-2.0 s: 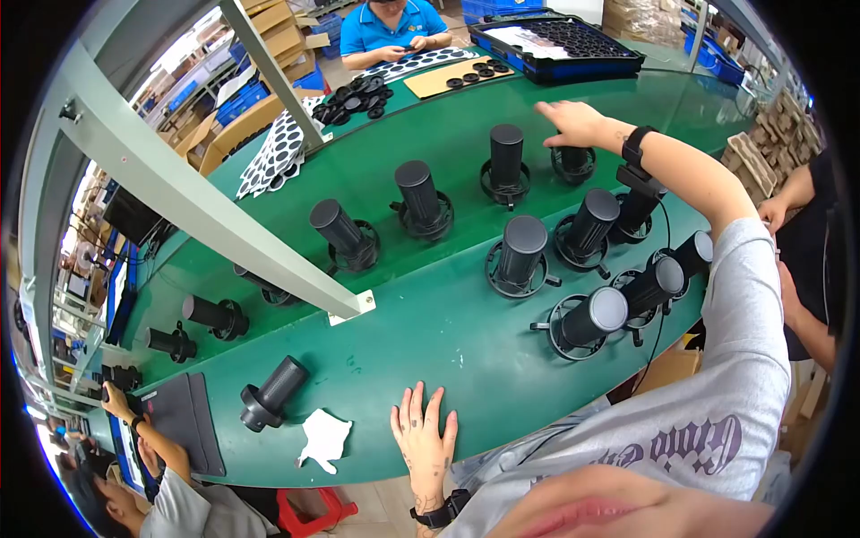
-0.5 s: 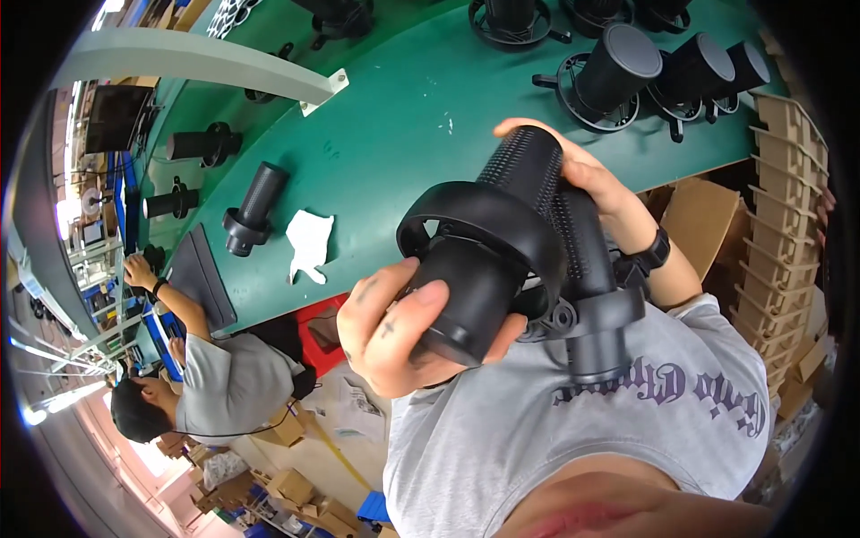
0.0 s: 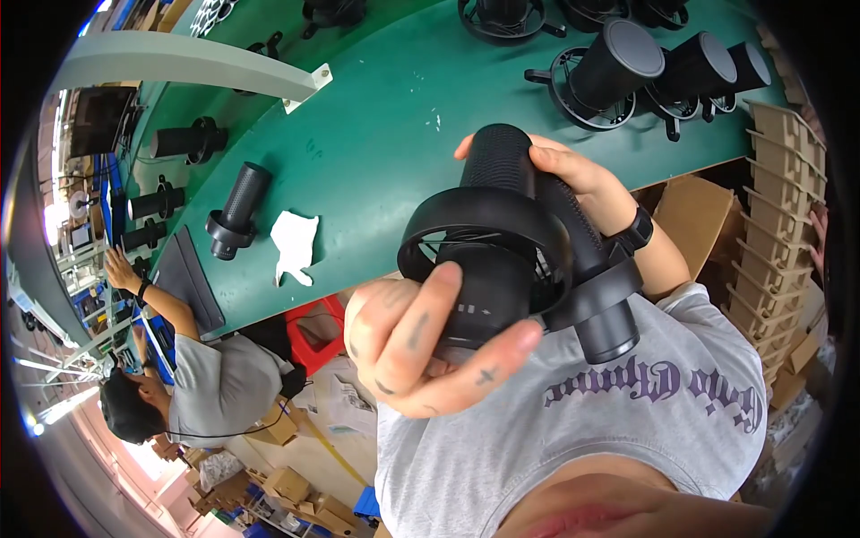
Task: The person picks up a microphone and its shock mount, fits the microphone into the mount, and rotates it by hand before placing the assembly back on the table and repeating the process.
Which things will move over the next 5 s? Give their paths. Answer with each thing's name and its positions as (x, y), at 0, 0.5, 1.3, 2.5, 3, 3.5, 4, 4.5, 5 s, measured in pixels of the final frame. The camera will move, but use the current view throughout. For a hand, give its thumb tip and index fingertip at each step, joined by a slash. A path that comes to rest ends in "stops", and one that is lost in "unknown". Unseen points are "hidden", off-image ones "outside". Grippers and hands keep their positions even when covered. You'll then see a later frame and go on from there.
black microphone with shock mount: (489, 239) (495, 218) (489, 208) (452, 164) (415, 118) (432, 68) (430, 57) stops
black microphone with shock mount: (589, 276) (603, 244) (604, 243) (565, 248) (493, 217) (517, 141) (442, 199) (476, 200) (512, 194)
left hand: (506, 317)/(537, 327) (503, 330)/(527, 332) (499, 303)/(534, 305) (432, 260)/(444, 276) (435, 178)/(346, 119) (441, 117)/(415, 90) (455, 276)/(321, 230) (520, 270)/(394, 268) (522, 288)/(569, 335)
right hand: (531, 144)/(466, 150) (525, 124)/(466, 142) (537, 135)/(461, 113) (528, 96)/(471, 83) (434, 159)/(388, 80) (515, 85)/(498, 24) (558, 52)/(525, 41) (540, 48)/(480, 54) (544, 27)/(465, 26)

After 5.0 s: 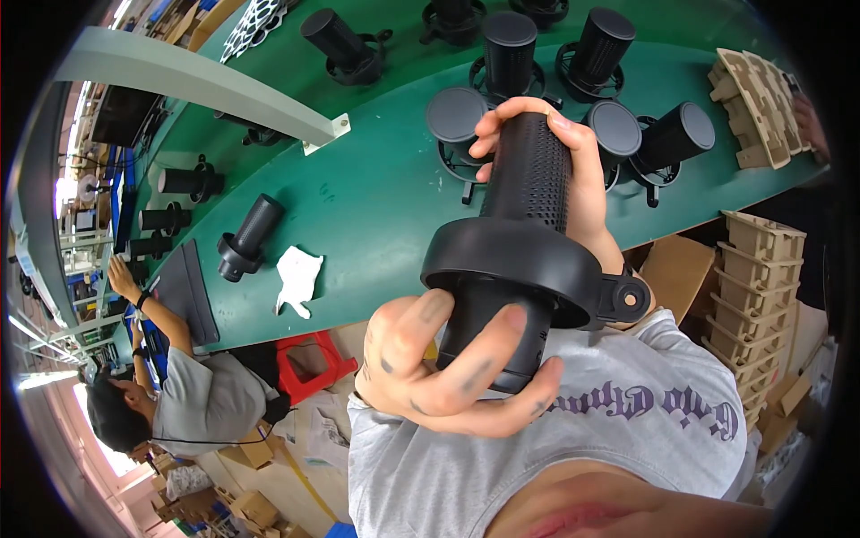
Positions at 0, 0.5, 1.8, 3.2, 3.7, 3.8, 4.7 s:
black microphone with shock mount: (460, 129) (460, 129) (448, 144) (675, 106) stops
black microphone with shock mount: (516, 256) (514, 243) (721, 148) stops
black microphone with shock mount: (508, 59) (508, 59) (508, 59) (508, 59) (620, 43) (628, 41) (628, 41)
black microphone with shock mount: (611, 137) (611, 137) (693, 78) hidden hidden hidden hidden
black microphone with shock mount: (453, 16) (453, 16) (453, 16) (453, 16) (453, 16) (453, 16) outside
left hand: (519, 333)/(555, 371) (515, 341)/(537, 352) (479, 184)/(448, 144) (520, 92)/(466, 52) (614, 92)/(570, 31) (582, 83)/(545, 36) (477, 89)/(480, 76)
right hand: (557, 114)/(493, 107) (569, 105)/(491, 100) (689, 76)/(747, 69) (702, 161)/(738, 150) unknown

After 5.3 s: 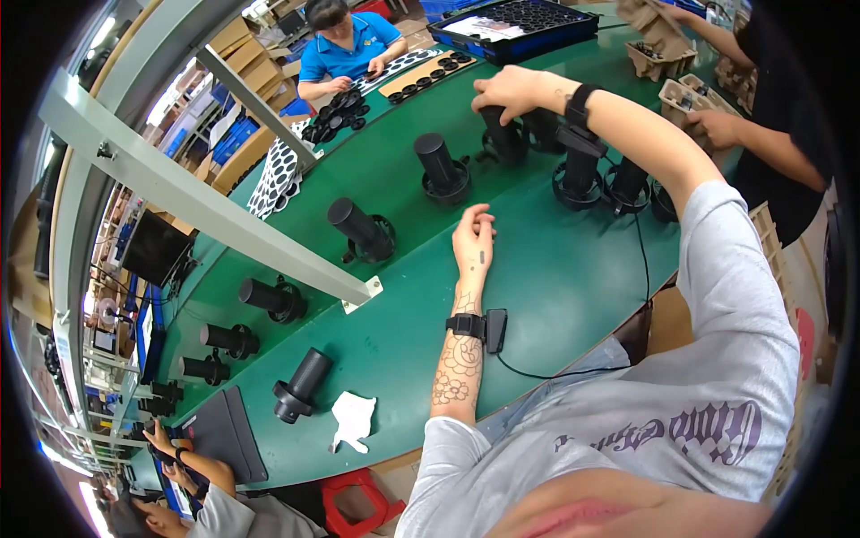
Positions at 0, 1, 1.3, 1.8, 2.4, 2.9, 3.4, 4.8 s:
black microphone with shock mount: (543, 128) (583, 146) (582, 132) (570, 123) (577, 128) (580, 134) (554, 150) (558, 185)
black microphone with shock mount: (503, 133) (515, 196) (517, 196) (509, 204) (515, 201) (525, 188) (469, 125) (490, 131)
left hand: (481, 218)/(482, 206) (526, 256)/(491, 198) (526, 254)/(522, 205) (545, 248)/(507, 203) (525, 260)/(551, 225) (547, 240)/(567, 230) (586, 272)/(526, 194) (588, 258)/(593, 269)
right hand: (502, 120)/(470, 105) (562, 117)/(499, 101) (565, 114)/(500, 104) (534, 119)/(492, 122) (546, 111)/(493, 119) (538, 105)/(490, 112) (560, 79)/(520, 65) (560, 84)/(525, 73)

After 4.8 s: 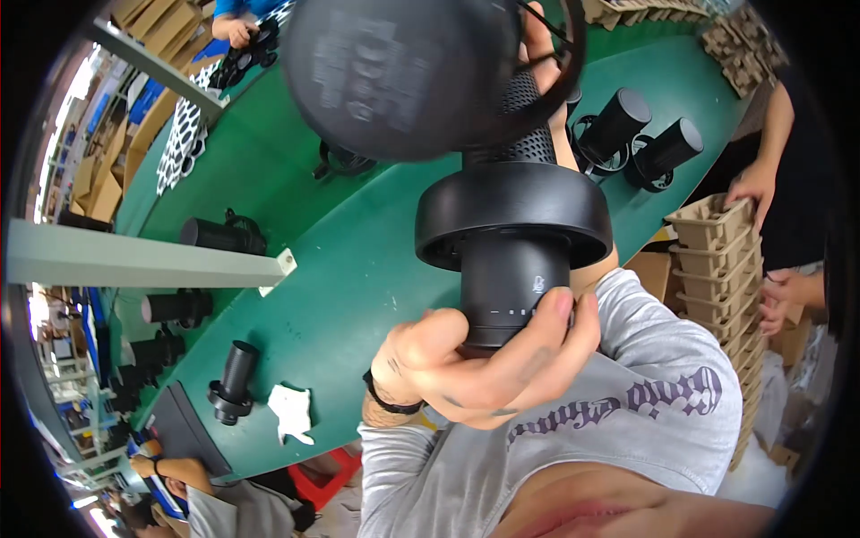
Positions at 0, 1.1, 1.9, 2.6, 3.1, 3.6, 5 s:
black microphone with shock mount: (515, 215) hidden (556, 38) (537, 51) (611, 44) (647, 100) hidden
black microphone with shock mount: (423, 67) outside (521, 2) (510, 13) (555, 12) (604, 70) hidden
black microphone with shock mount: (452, 46) (452, 46) (452, 46) (452, 46) (452, 46) (452, 46) (471, 34)
left hand: (545, 307)/(550, 315) (397, 190)/(400, 156) (415, 191)/(425, 170) (395, 194)/(409, 178) stops

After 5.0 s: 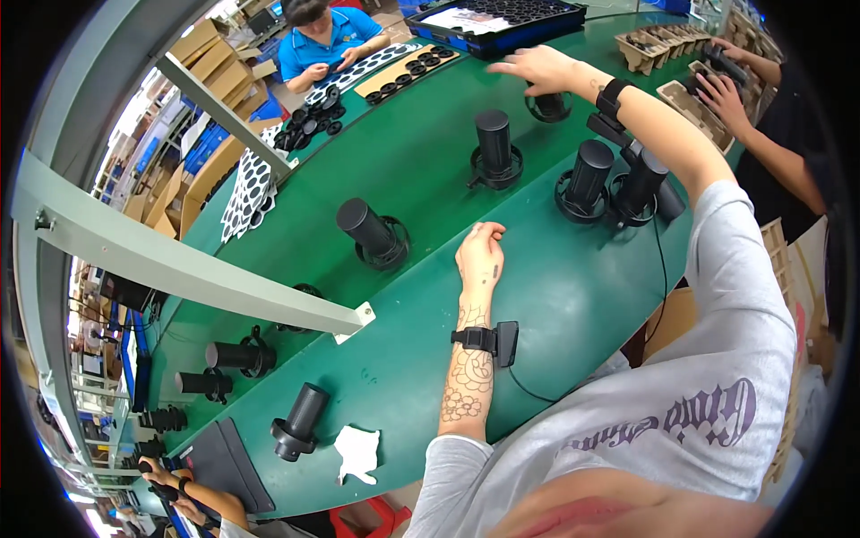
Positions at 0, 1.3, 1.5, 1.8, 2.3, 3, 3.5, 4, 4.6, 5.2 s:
black microphone with shock mount: (547, 100) (613, 295) (644, 249) (645, 232) (645, 235) (641, 240) (552, 215) (559, 215) (567, 220) (588, 251)
black microphone with shock mount: (494, 148) (484, 259) (513, 247) (530, 233) (531, 232) (536, 241) (483, 101) (476, 89) (477, 86) (468, 109)
left hand: (485, 238)/(496, 230) (540, 341)/(393, 303) (557, 330)/(478, 288) (561, 321)/(563, 263) (561, 314)/(605, 294) (595, 323)/(604, 323) (586, 287)/(502, 236) (582, 286)/(530, 234) (566, 306)/(614, 267) (639, 326)/(645, 327)
right hand: (527, 93)/(484, 70) (552, 164)/(471, 127) (558, 137)/(482, 128) (560, 124)/(486, 121) (571, 131)/(489, 123) (560, 121)/(485, 129) (587, 83)/(549, 68) (574, 75)/(530, 93) (572, 76)/(533, 84) (565, 96)/(526, 90)

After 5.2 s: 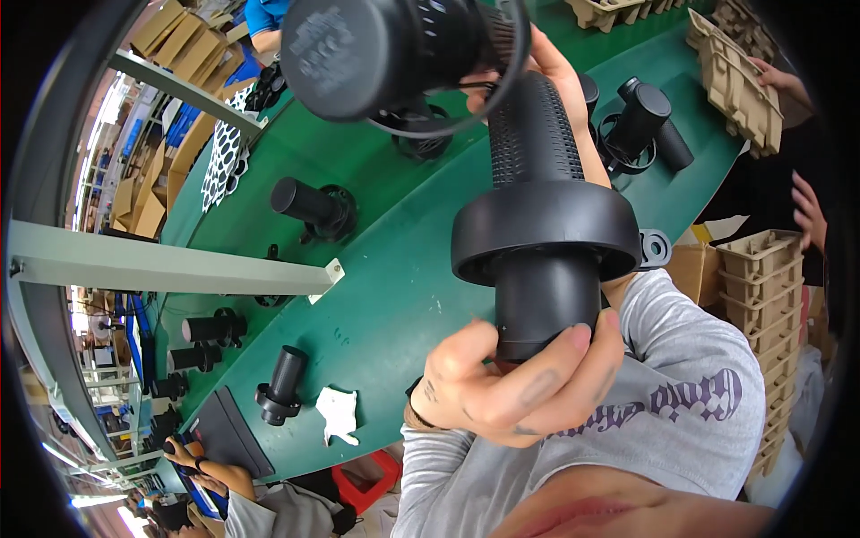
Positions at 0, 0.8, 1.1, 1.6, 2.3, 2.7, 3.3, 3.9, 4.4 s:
black microphone with shock mount: (544, 222) (573, 226) (570, 237) (600, 225) (598, 236) stops
black microphone with shock mount: (403, 54) (500, 176) (495, 185) stops
black microphone with shock mount: (419, 132) (419, 132) (419, 132) (419, 132) (450, 93) (437, 104) (418, 143) (430, 143) (437, 136)
black microphone with shock mount: (313, 207) (313, 207) (313, 207) (313, 207) (313, 207) (313, 207) (334, 205) (336, 183) (346, 168)
left hand: (587, 334)/(594, 337) (475, 356)/(494, 341) (475, 359)/(491, 343) (446, 330)/(452, 306) (445, 352)/(427, 332) (442, 353)/(427, 337) stops
right hand: (525, 28)/(470, 25) (503, 182)/(484, 129) (496, 188)/(478, 141) (610, 190)/(598, 170) (447, 88)/(422, 57) (420, 104)/(353, 96) (394, 133)/(338, 138) (375, 144)/(334, 134) (374, 136)/(362, 109)

